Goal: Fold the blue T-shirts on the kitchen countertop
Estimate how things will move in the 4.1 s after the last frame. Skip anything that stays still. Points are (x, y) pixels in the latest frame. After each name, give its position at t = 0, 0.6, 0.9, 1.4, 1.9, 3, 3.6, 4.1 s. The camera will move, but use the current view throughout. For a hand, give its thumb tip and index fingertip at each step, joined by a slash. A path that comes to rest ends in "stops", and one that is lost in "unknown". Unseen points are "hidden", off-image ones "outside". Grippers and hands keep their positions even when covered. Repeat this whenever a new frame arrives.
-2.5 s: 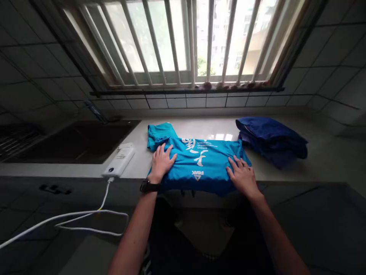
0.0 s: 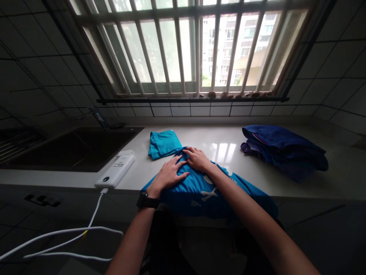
blue T-shirt with white marathon print: (203, 187) (202, 183) (212, 177) (214, 168) (213, 163) (213, 165) (215, 162) (210, 162)
left hand: (188, 173)/(187, 162) (175, 171)/(172, 163) (197, 176)/(193, 167) (203, 154)/(200, 148) (198, 162)/(198, 153) (185, 195)/(192, 195) (192, 144)/(191, 135) (200, 164)/(204, 160)
right hand: (187, 157)/(182, 151) (199, 150)/(199, 145) (225, 141)/(224, 140) unknown

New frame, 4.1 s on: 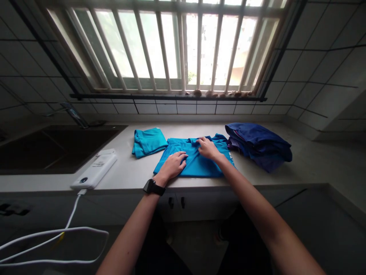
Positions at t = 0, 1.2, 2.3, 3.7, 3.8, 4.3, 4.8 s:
left hand: (185, 161)/(189, 157) (186, 161)/(189, 157) (185, 162)/(189, 159) (186, 145)/(186, 146) (186, 147)/(186, 147) (184, 146)/(183, 145) (183, 143)/(182, 140)
right hand: (202, 148)/(196, 144) (206, 150)/(204, 145) (207, 143)/(206, 137) unknown

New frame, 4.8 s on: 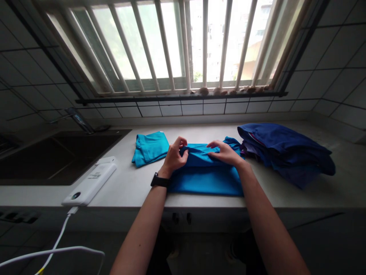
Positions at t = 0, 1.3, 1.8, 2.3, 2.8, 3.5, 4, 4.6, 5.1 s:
blue T-shirt with white marathon print: (205, 169) (204, 168) (207, 168) (206, 187) (204, 202) (213, 204) (203, 197) (206, 195) (217, 190)
left hand: (187, 150)/(187, 146) (184, 143)/(186, 145) (192, 155)/(191, 151) (196, 206)/(194, 198) unknown
right hand: (210, 154)/(207, 150) (211, 151)/(207, 147) (224, 132)/(221, 137) (208, 171)/(218, 173) (234, 167)/(229, 163) (203, 182)/(204, 170) (207, 163)/(206, 165) (198, 142)/(199, 144) (232, 107)/(227, 113)

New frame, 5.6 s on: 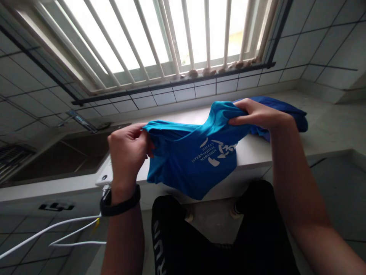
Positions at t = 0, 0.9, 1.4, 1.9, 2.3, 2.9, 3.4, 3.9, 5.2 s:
blue T-shirt with white marathon print: (197, 151) (205, 152) (203, 158) (198, 158) (201, 159) (203, 158) (203, 158) (206, 158) (196, 159)
left hand: (148, 125)/(153, 133) (166, 117)/(169, 115) (175, 143)/(170, 142) unknown
right hand: (226, 123)/(228, 120) (225, 109)/(224, 104) (206, 145)/(207, 138) (206, 139)/(210, 131) (211, 130)/(213, 127) (222, 128)/(219, 125) (241, 139)/(245, 142) (272, 150)/(257, 143) (197, 133)/(200, 128)

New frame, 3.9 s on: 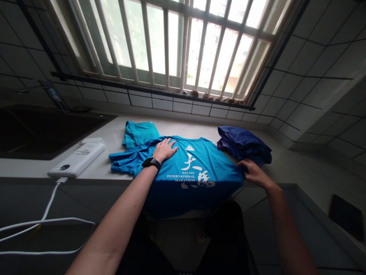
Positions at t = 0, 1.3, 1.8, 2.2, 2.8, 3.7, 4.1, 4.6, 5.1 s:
blue T-shirt with white marathon print: (190, 171) (180, 170) (179, 168) (181, 167) (181, 166) (182, 165) (182, 165) (181, 168) (180, 169)
left hand: (177, 147)/(175, 141) (144, 124)/(150, 126) (175, 143)/(175, 139) (174, 143)/(174, 139) (174, 143)/(174, 139) (174, 144)/(174, 139) (174, 144)/(173, 140) (177, 146)/(177, 140) (173, 143)/(174, 142)
right hand: (247, 174)/(236, 166) (186, 146)/(190, 142) (185, 139)/(188, 136) (206, 148)/(203, 141) (226, 168)/(223, 171) (229, 159)/(227, 152) (195, 146)/(195, 139) (200, 144)/(205, 140) (187, 143)/(185, 145)

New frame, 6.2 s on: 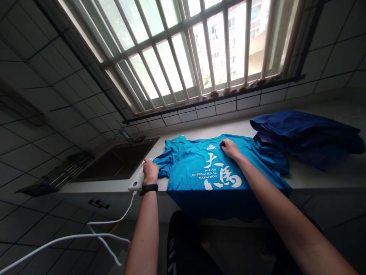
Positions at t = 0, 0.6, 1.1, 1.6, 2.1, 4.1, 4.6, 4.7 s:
left hand: (154, 164)/(150, 160) (159, 164)/(156, 156) (161, 163)/(156, 159) (155, 166)/(153, 163) (168, 167)/(157, 164) (169, 161)/(163, 160) (163, 159)/(157, 154) (162, 163)/(156, 155)
right hand: (222, 146)/(218, 147) (221, 145)/(219, 145) (223, 145)/(219, 145) (223, 145)/(219, 145) (223, 145)/(219, 146) (183, 163)/(177, 158) stops

